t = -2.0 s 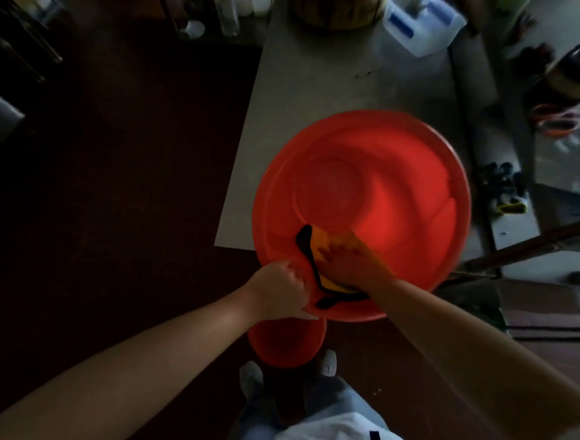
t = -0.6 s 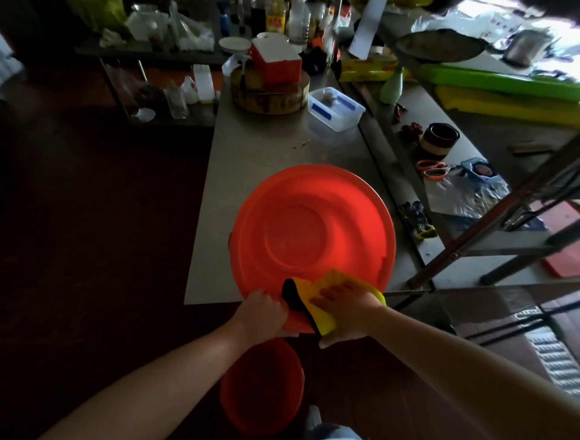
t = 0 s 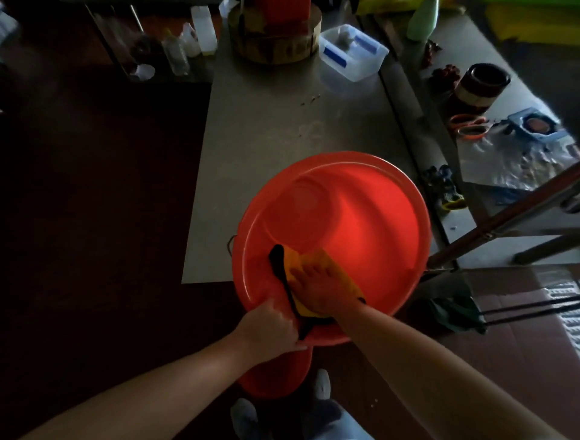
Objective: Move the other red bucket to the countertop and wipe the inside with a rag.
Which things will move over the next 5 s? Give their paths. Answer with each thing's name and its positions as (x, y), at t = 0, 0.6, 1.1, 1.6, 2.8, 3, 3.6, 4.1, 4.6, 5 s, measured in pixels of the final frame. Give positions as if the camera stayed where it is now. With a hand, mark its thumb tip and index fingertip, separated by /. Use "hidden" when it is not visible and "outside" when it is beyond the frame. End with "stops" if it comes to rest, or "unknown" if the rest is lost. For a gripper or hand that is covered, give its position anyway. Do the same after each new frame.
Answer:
red plastic bucket: (331, 245) (327, 242) (331, 243) (331, 243) (331, 244) (328, 236) (325, 248) (328, 239) (318, 239) (309, 244)
yellow rag with black trim: (311, 278) (309, 272) (316, 282) (329, 294) (323, 269) (321, 266) (334, 313) (321, 267) (326, 312) (341, 295)
left hand: (291, 348)/(265, 333) (295, 343)/(269, 327) (296, 349)/(267, 333) (306, 347)/(275, 332) (290, 348)/(263, 326) (293, 344)/(266, 319) (292, 350)/(270, 318) (296, 344)/(270, 318) (279, 340)/(250, 321) (212, 299)/(211, 278)
right hand: (294, 280)/(298, 269) (290, 273)/(292, 260) (296, 286)/(300, 273) (305, 307)/(309, 289) (304, 275)/(310, 264) (302, 270)/(307, 258) (307, 320)/(310, 298) (301, 272)/(306, 261) (294, 347)/(301, 299) (339, 334)/(315, 295)

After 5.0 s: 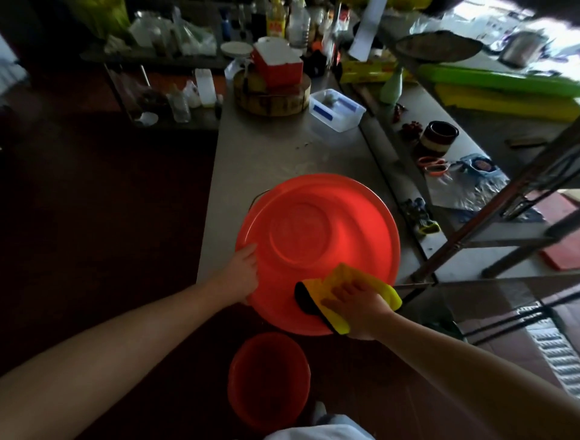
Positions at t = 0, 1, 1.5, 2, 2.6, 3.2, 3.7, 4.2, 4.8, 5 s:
red plastic bucket: (317, 251) (331, 254) (337, 250) (334, 252) (333, 254) (329, 253) (339, 255) (329, 251) (335, 255) (336, 250)
yellow rag with black trim: (344, 296) (329, 279) (313, 279) (334, 282) (344, 288) (349, 299) (327, 278) (336, 293) (334, 286) (329, 274)
left hand: (236, 299)/(235, 281) (306, 350)/(287, 333) (322, 330)/(303, 322) (312, 333)/(294, 317) (313, 329)/(293, 317) (310, 328)/(288, 313) (303, 341)/(290, 323) (307, 329)/(285, 319) (293, 341)/(275, 328) (306, 332)/(284, 325)
right hand: (345, 329)/(322, 298) (314, 279)/(314, 271) (294, 282)/(291, 272) (329, 270)/(342, 272) (325, 298)/(327, 285) (325, 308)/(328, 294) (310, 283)/(310, 274) (313, 298)/(316, 289) (315, 291)/(315, 280) (313, 277)/(313, 268)

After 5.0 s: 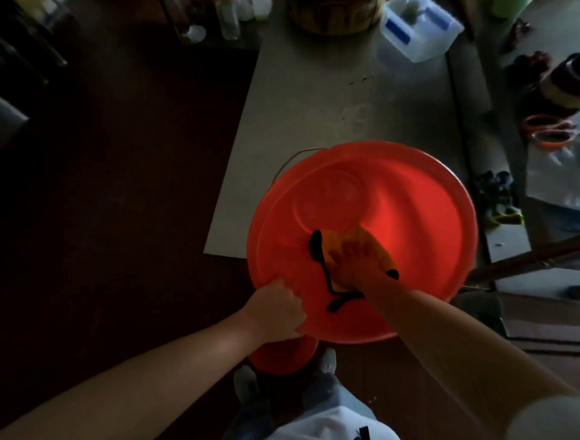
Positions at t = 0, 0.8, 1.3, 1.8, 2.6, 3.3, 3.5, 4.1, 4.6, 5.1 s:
red plastic bucket: (362, 238) (340, 231) (317, 217) (346, 234) (348, 231) (357, 250) (356, 254) (350, 247) (346, 249) (337, 252)
yellow rag with black trim: (351, 258) (343, 294) (339, 278) (349, 278) (356, 251) (366, 264) (332, 279) (338, 278) (372, 287) (377, 301)
left hand: (302, 329)/(279, 314) (269, 310)/(256, 281) (288, 320)/(274, 287) (288, 315)/(269, 290) (288, 324)/(270, 299) (287, 333)/(271, 309) (280, 341)/(266, 321) (290, 343)/(271, 317) (300, 340)/(281, 312) (286, 341)/(268, 308)
right hand: (329, 259)/(334, 246) (326, 346)/(323, 286) (324, 321)/(313, 276) (313, 281)/(331, 265) (309, 272)/(305, 241) (335, 279)/(343, 265) (306, 275)/(316, 265) (315, 284)/(320, 272) (341, 299)/(350, 279) (337, 315)/(350, 294)

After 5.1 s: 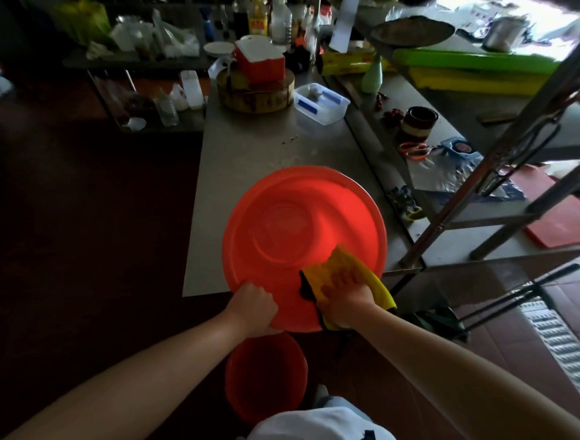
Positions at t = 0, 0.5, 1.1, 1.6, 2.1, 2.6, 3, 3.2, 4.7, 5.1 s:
red plastic bucket: (304, 247) (311, 246) (304, 238) (303, 241) (275, 239) (280, 227) (289, 224) (288, 225) (299, 239) (299, 231)
yellow rag with black trim: (343, 282) (316, 277) (310, 271) (321, 295) (305, 284) (300, 278) (311, 268) (314, 267) (314, 246) (288, 268)
left hand: (280, 329)/(260, 309) (277, 329)/(254, 320) (281, 324)/(253, 316) (274, 325)/(251, 307) (231, 269)/(213, 253) (260, 315)/(245, 304) (257, 299)/(242, 287) (285, 306)/(266, 291) (273, 325)/(265, 297) (287, 315)/(268, 305)
right hand: (316, 301)/(323, 286) (296, 286)/(302, 279) (294, 279)/(298, 273) (299, 308)/(302, 292) (306, 323)/(288, 289) (297, 312)/(285, 280) (321, 304)/(300, 272) (325, 304)/(302, 271) (304, 253)/(304, 244) (270, 278)/(272, 267)

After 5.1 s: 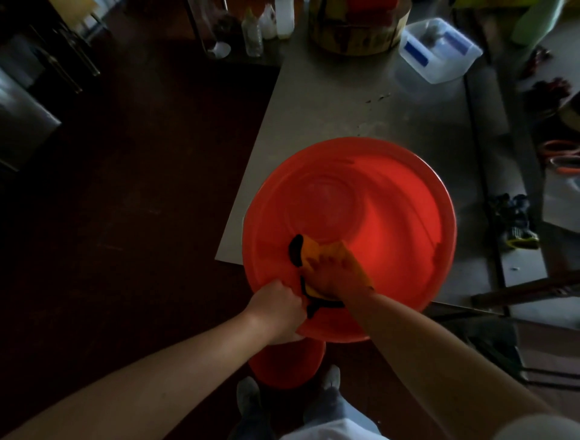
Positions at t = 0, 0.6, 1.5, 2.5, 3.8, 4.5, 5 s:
red plastic bucket: (349, 237) (351, 243) (347, 243) (357, 247) (361, 244) (330, 237) (340, 230)
yellow rag with black trim: (327, 267) (351, 277) (356, 301) (352, 269) (349, 268) (351, 300) (351, 298)
left hand: (304, 333)/(288, 311) (303, 334)/(283, 312) (298, 333)/(276, 304) (285, 329)/(268, 312) (294, 333)/(275, 316) (243, 296)/(251, 268) (299, 332)/(276, 301)
right hand: (303, 274)/(310, 258) (321, 283)/(337, 269) (329, 311)/(341, 290) (329, 281)/(337, 265) (327, 274)/(334, 258) (345, 342)/(329, 295) (332, 344)/(333, 293)

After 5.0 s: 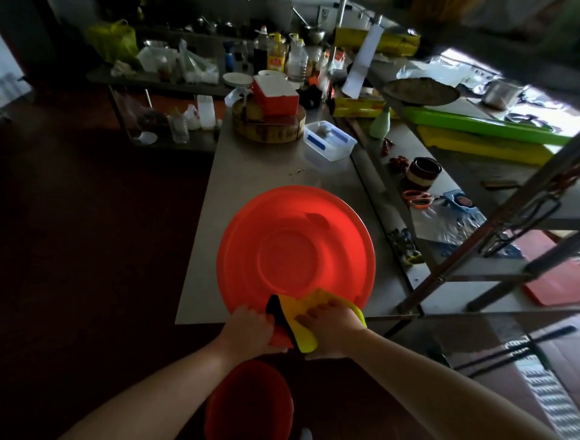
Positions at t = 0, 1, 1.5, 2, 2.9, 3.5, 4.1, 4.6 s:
red plastic bucket: (295, 263) (322, 280) (320, 283) (318, 285) (323, 282) (321, 283) (325, 281) (332, 273)
yellow rag with black trim: (314, 317) (312, 315) (319, 305) (326, 296) (318, 327) (318, 338) (314, 313) (308, 305)
left hand: (279, 358)/(252, 337) (295, 378)/(272, 356) unknown
right hand: (308, 359)/(298, 318) (296, 327)/(308, 333) unknown

